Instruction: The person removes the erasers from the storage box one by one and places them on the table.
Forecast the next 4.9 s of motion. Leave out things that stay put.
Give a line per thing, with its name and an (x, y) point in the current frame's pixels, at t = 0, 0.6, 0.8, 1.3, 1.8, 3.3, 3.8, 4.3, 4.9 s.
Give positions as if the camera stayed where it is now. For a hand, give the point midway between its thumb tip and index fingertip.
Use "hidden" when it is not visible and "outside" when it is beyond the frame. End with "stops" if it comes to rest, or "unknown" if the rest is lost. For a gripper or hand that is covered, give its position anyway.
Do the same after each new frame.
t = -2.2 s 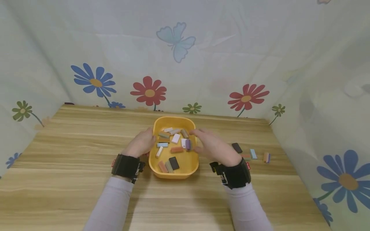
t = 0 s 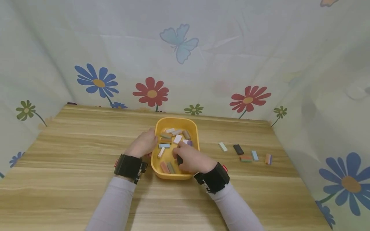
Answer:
black rectangular eraser: (180, 160) (214, 137) (220, 137) (215, 142) (210, 147) stops
right hand: (182, 161) (213, 140) (219, 139) (215, 144) (212, 148) (175, 164) (177, 165) (179, 164) (176, 160)

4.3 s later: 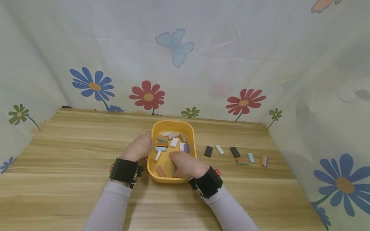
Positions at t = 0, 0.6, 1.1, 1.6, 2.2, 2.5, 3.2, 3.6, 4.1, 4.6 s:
gray-green and blue eraser: (173, 169) (170, 164) (189, 142) (224, 132) (228, 139) stops
right hand: (176, 167) (173, 163) (189, 143) (222, 131) (227, 138) (226, 140) (226, 134) (215, 127) (175, 147) (162, 164)

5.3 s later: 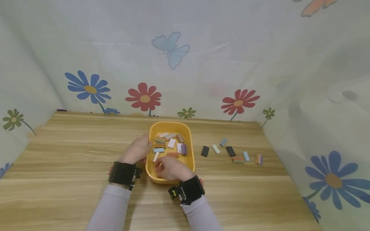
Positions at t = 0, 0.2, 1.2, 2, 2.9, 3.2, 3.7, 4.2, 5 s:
pink and green eraser: (158, 165) (159, 164) (167, 152) (218, 147) (220, 158) (219, 160) (220, 164) stops
right hand: (162, 169) (163, 169) (170, 155) (217, 146) (219, 158) (218, 157) (219, 143) (186, 135) (173, 142)

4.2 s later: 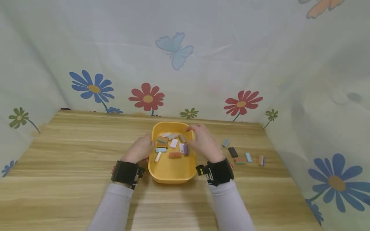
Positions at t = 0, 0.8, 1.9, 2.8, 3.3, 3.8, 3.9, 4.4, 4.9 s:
wide white eraser: (174, 143) hidden hidden hidden (242, 130) (243, 137) (243, 139) (244, 145) (245, 145)
right hand: (189, 135) (175, 142) (173, 148) (205, 116) (245, 130) (246, 145) stops

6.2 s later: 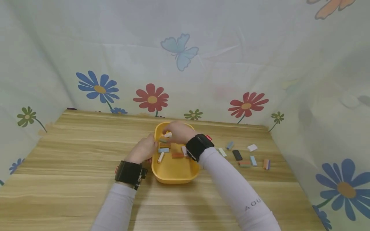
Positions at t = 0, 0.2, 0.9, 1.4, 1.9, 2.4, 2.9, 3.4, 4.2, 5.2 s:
orange and dark brown eraser: (165, 146) (165, 146) hidden hidden hidden hidden (183, 115) (218, 128) (210, 136) (215, 137)
right hand: (168, 136) (165, 141) (163, 142) (165, 146) (165, 146) (167, 148) (187, 119) (219, 127) (212, 136) (194, 113)

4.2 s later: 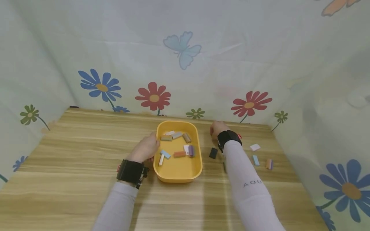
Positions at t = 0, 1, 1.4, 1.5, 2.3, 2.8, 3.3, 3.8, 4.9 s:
tan and green eraser: (166, 138) (166, 138) (166, 138) (166, 138) hidden hidden hidden (164, 133) (223, 127)
right hand: (215, 135) (197, 112) (173, 128) (170, 131) (165, 137) (166, 138) (167, 139) (172, 137) (226, 127)

